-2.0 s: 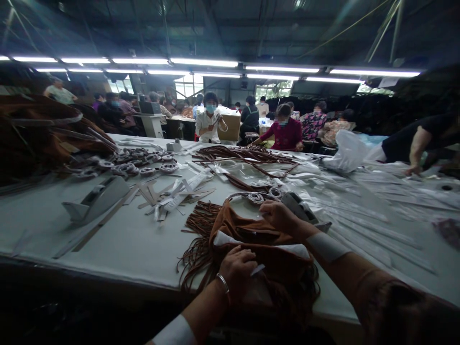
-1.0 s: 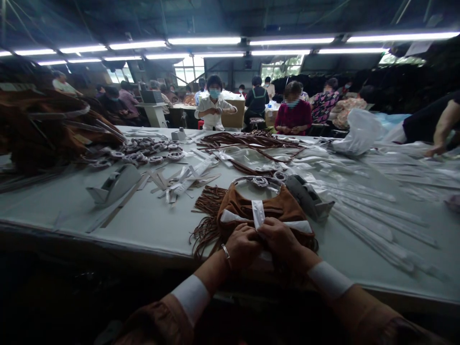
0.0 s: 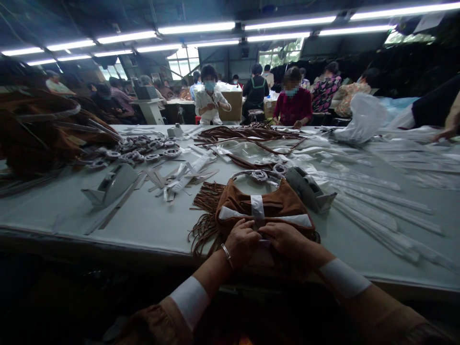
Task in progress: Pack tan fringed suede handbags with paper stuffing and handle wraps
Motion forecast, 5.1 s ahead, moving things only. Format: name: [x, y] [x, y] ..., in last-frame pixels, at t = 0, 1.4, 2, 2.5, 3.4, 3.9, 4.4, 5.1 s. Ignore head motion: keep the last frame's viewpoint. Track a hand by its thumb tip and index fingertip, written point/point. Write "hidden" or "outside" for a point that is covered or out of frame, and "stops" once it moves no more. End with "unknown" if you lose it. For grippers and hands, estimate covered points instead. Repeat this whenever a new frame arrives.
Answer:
left hand: [257, 242]/[261, 243] [262, 250]/[265, 238] [269, 260]/[265, 236] [271, 261]/[266, 237] [271, 268]/[269, 243] [267, 260]/[267, 239] [266, 256]/[269, 236] [270, 266]/[265, 241]
right hand: [265, 236]/[259, 238] [266, 227]/[272, 231] [242, 196]/[250, 199] [251, 194]/[252, 189] [265, 251]/[259, 235] [334, 188]/[327, 189] [333, 186]/[332, 190] [287, 246]/[272, 223]

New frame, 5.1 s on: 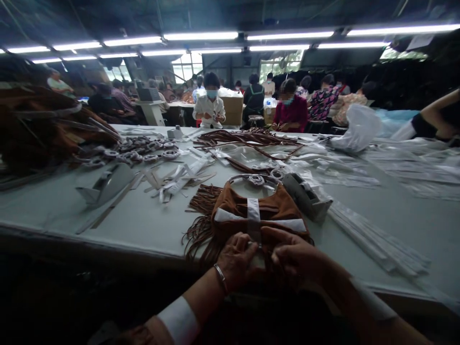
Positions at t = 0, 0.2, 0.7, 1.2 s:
right hand: [280, 251]/[267, 227] [261, 257]/[250, 233] [263, 250]/[252, 228] [255, 228]/[257, 207]

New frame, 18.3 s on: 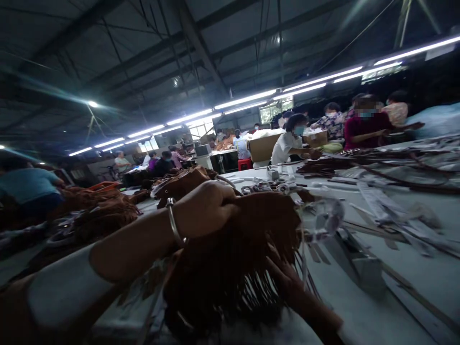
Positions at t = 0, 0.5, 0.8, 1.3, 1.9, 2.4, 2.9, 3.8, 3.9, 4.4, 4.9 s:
tan fringed suede handbag: [241, 244] [283, 312] [281, 324] [273, 314] [271, 317] [280, 318] [271, 295] [271, 297] [271, 297] [269, 298] [266, 298]
coiled strap wrapped in white paper: hidden hidden hidden hidden hidden hidden hidden [268, 241] [268, 257] [265, 255] [263, 250]
left hand: [236, 208]/[237, 212] [283, 264]/[279, 262] [265, 312]/[264, 290] [263, 307]/[259, 288] [248, 242]/[246, 236] [262, 245]/[263, 239] [255, 241]/[258, 240] unknown

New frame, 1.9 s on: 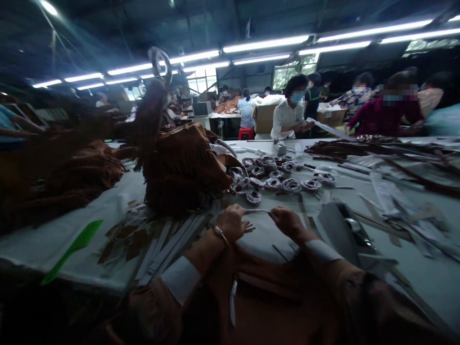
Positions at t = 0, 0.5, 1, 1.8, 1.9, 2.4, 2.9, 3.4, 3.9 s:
tan fringed suede handbag: [262, 297] [269, 295] [261, 271] [263, 275] [263, 276] [262, 278] stops
coiled strap wrapped in white paper: hidden hidden hidden [270, 222] [267, 238] [263, 235] [261, 230] [263, 221] [259, 216]
left hand: [248, 222]/[246, 214] [261, 223]/[262, 218] [252, 218]/[255, 217] unknown
right hand: [269, 213]/[271, 218] [275, 216]/[273, 209] [264, 208]/[267, 215] [272, 214]/[268, 207] [270, 228]/[264, 221] [264, 225]/[259, 224] [265, 222]/[259, 219] [268, 222]/[261, 203] [265, 214]/[266, 214]

